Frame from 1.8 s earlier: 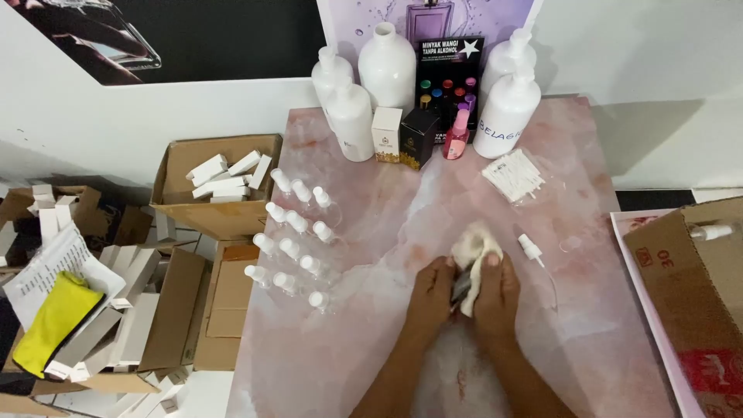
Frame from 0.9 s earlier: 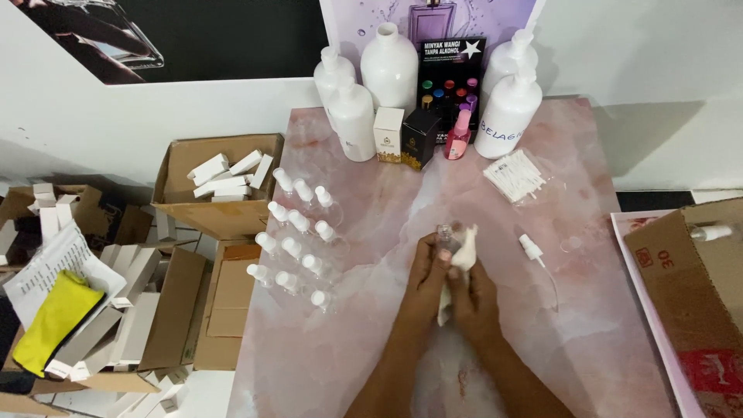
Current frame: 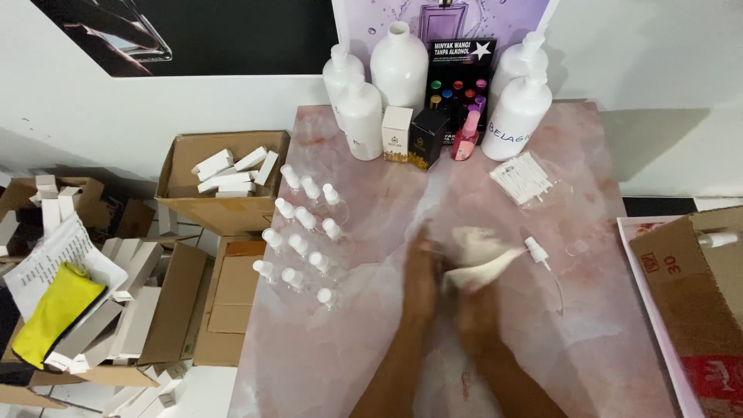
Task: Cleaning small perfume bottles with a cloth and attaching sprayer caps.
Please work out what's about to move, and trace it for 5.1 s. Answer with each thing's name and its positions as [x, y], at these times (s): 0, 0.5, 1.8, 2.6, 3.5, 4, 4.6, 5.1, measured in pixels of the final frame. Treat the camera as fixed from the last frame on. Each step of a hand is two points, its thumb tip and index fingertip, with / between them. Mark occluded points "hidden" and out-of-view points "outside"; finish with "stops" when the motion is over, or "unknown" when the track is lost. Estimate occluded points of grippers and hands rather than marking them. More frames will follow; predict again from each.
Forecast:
small clear glass bottle: [439, 267] [475, 256] [465, 276] hidden [462, 270] [473, 259] [455, 252] [421, 250]
cream wiping cloth: [479, 259] [497, 253] [485, 246] [461, 248] [485, 249] [499, 249] [475, 256] [467, 261]
left hand: [424, 244]/[428, 223] [473, 269]/[470, 274] [479, 280]/[476, 268] [439, 252]/[439, 228] [441, 253]/[452, 269] [466, 263]/[469, 252] [463, 258]/[461, 237] [421, 239]/[426, 231]
right hand: [470, 284]/[461, 263] [512, 246]/[484, 238] [491, 253]/[482, 256] [444, 282]/[440, 247] [481, 258]/[472, 270] [504, 262]/[483, 262] [478, 261]/[457, 283] [483, 258]/[478, 245]

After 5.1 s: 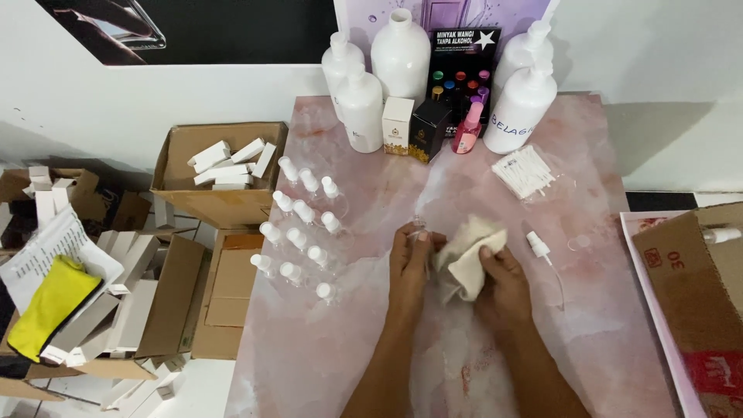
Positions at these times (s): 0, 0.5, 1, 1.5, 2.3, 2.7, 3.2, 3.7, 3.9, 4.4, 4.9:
small clear glass bottle: [421, 244] [421, 247] [428, 254] [447, 255] [492, 270] [489, 257] [456, 239] [460, 257] [464, 265] [464, 267] hidden
cream wiping cloth: [468, 255] [464, 258] [451, 276] [455, 305] [494, 244] [496, 247] [487, 254] [486, 255] [492, 255] [485, 243] [470, 234]
left hand: [422, 233]/[427, 225] [449, 251]/[432, 235] [455, 262]/[436, 234] [461, 263]/[459, 235] [505, 280]/[479, 240] [493, 279]/[456, 244] [439, 250]/[441, 230] [456, 257]/[456, 244] [473, 269]/[466, 251] [477, 272]/[464, 254] [471, 266]/[464, 241]
right hand: [484, 252]/[478, 239] [481, 253]/[472, 224] [478, 255]/[450, 259] [455, 255]/[438, 256] [518, 239]/[494, 239] [538, 233]/[510, 232] [506, 238]/[487, 242] [506, 233]/[494, 246] [514, 232]/[504, 254] [498, 240]/[483, 236] [483, 247]/[466, 243]

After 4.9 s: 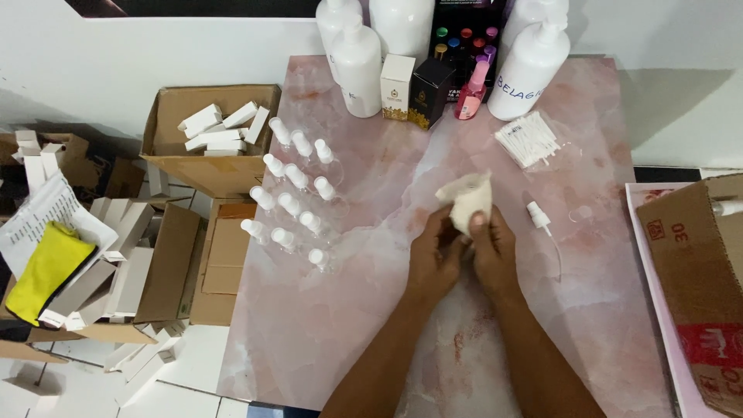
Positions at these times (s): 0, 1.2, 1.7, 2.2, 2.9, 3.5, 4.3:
small clear glass bottle: hidden [460, 222] [445, 216] [438, 219] [445, 234] [452, 234] [434, 221]
cream wiping cloth: [468, 202] [464, 239] [448, 244] [450, 247] [441, 260] [466, 241] [435, 243]
left hand: [468, 234]/[461, 208] [457, 226]/[453, 203] [445, 220]/[441, 205] [427, 205]/[435, 193] [429, 206]/[438, 190] [431, 210]/[423, 218] [438, 213]/[431, 221]
right hand: [481, 215]/[464, 212] [488, 205]/[455, 229] [441, 236]/[453, 215] [486, 226]/[455, 231] [446, 226]/[434, 223] [516, 212]/[467, 204] [434, 243]/[433, 211]

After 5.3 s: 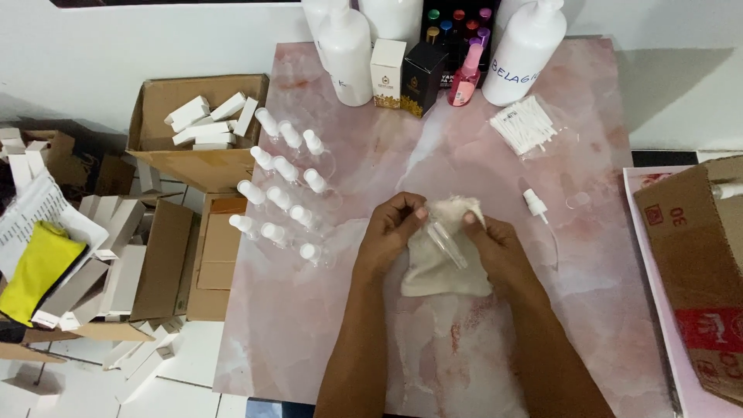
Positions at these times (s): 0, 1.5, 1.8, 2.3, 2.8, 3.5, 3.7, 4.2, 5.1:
small clear glass bottle: [442, 240] [435, 220] [439, 230] [446, 246] [438, 240] [454, 246] stops
cream wiping cloth: [445, 255] [446, 260] [446, 265] [443, 269] [439, 257] [454, 259] [454, 268] [444, 272] [452, 267]
left hand: [424, 209]/[423, 215] [439, 210]/[441, 220] [429, 213]/[437, 218] [436, 219]/[433, 224] [417, 205]/[418, 216] [435, 214]/[442, 203] [431, 222]/[441, 210] [440, 224]/[445, 217] [435, 224]/[443, 221]
right hand: [473, 213]/[457, 235] [429, 221]/[421, 234] [443, 224]/[427, 236] [460, 219]/[432, 237] [468, 223]/[442, 235] [462, 215]/[436, 253] [455, 234]/[433, 267] [435, 243]/[421, 243] [464, 219]/[438, 246]

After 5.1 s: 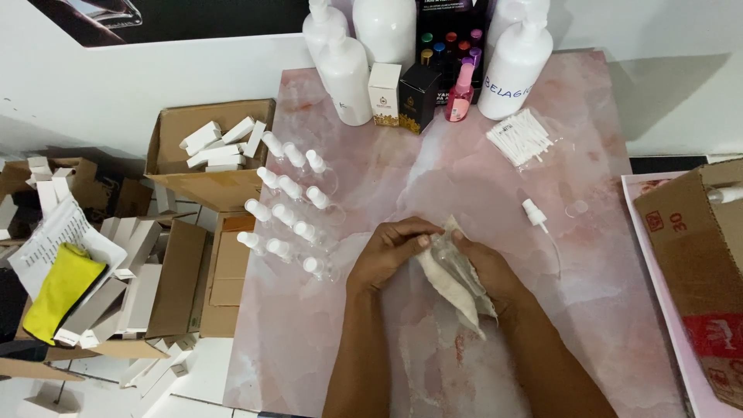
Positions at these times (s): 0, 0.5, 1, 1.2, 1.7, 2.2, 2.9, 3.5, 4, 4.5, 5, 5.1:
small clear glass bottle: [453, 259] [441, 250] [437, 250] [438, 252] [440, 257] [441, 263] [443, 253] [446, 256] [449, 259] [445, 258] [440, 252] [439, 251]
cream wiping cloth: [454, 276] [443, 270] [445, 253] [432, 250] [444, 272] [445, 275] [446, 263] [447, 274] [453, 275] [455, 273] [431, 266] [432, 265]
left hand: [433, 235]/[441, 231] [423, 221]/[426, 220] [420, 223]/[422, 222] [416, 226]/[415, 220] [439, 241]/[444, 229] [431, 223]/[438, 220] [431, 221]/[433, 218] [441, 228]/[438, 232] [430, 230]/[443, 222] [429, 232]/[439, 227] [429, 222]/[430, 220] [424, 220]/[430, 216]
right hand: [463, 229]/[440, 257] [474, 217]/[432, 235] [503, 221]/[449, 226] [440, 243]/[437, 235] [449, 234]/[432, 255] [443, 241]/[431, 254] [495, 231]/[438, 233] [435, 244]/[429, 243] [452, 236]/[428, 248] [443, 215]/[416, 245] [417, 254]/[424, 227] [425, 245]/[425, 220]

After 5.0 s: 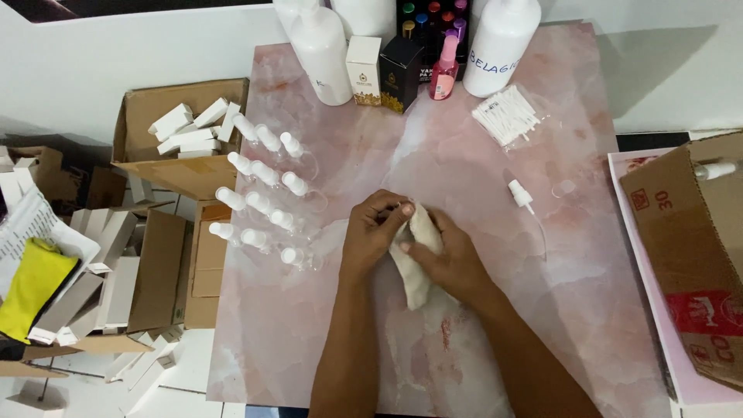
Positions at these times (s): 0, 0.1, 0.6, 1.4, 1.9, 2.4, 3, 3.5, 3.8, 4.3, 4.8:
small clear glass bottle: [425, 238] [424, 237] [419, 232] [407, 202] [398, 181] [461, 200] [472, 197] [457, 203] [453, 204] [523, 197] [419, 210]
cream wiping cloth: [416, 253] [416, 252] [422, 238] [411, 203] [409, 207] [446, 222] [441, 238] [435, 250] [427, 248] [430, 232] [428, 194]
left hand: [413, 207]/[414, 205] [408, 205]/[413, 201] [412, 209]/[410, 204] [419, 199]/[418, 189] [415, 193]/[404, 176] [449, 222]/[441, 185] [444, 218]/[440, 214] [429, 201]/[439, 218] [424, 200]/[423, 224] [393, 197]/[410, 221] [409, 198]/[424, 191]
right hand: [401, 241]/[407, 212] [408, 232]/[408, 206] [442, 221]/[417, 212] [418, 230]/[432, 185] [411, 233]/[411, 202] [451, 207]/[458, 181] [463, 199]/[472, 184] [438, 207]/[436, 187] [457, 206]/[441, 194] [521, 202]/[534, 175] [417, 236]/[414, 204]

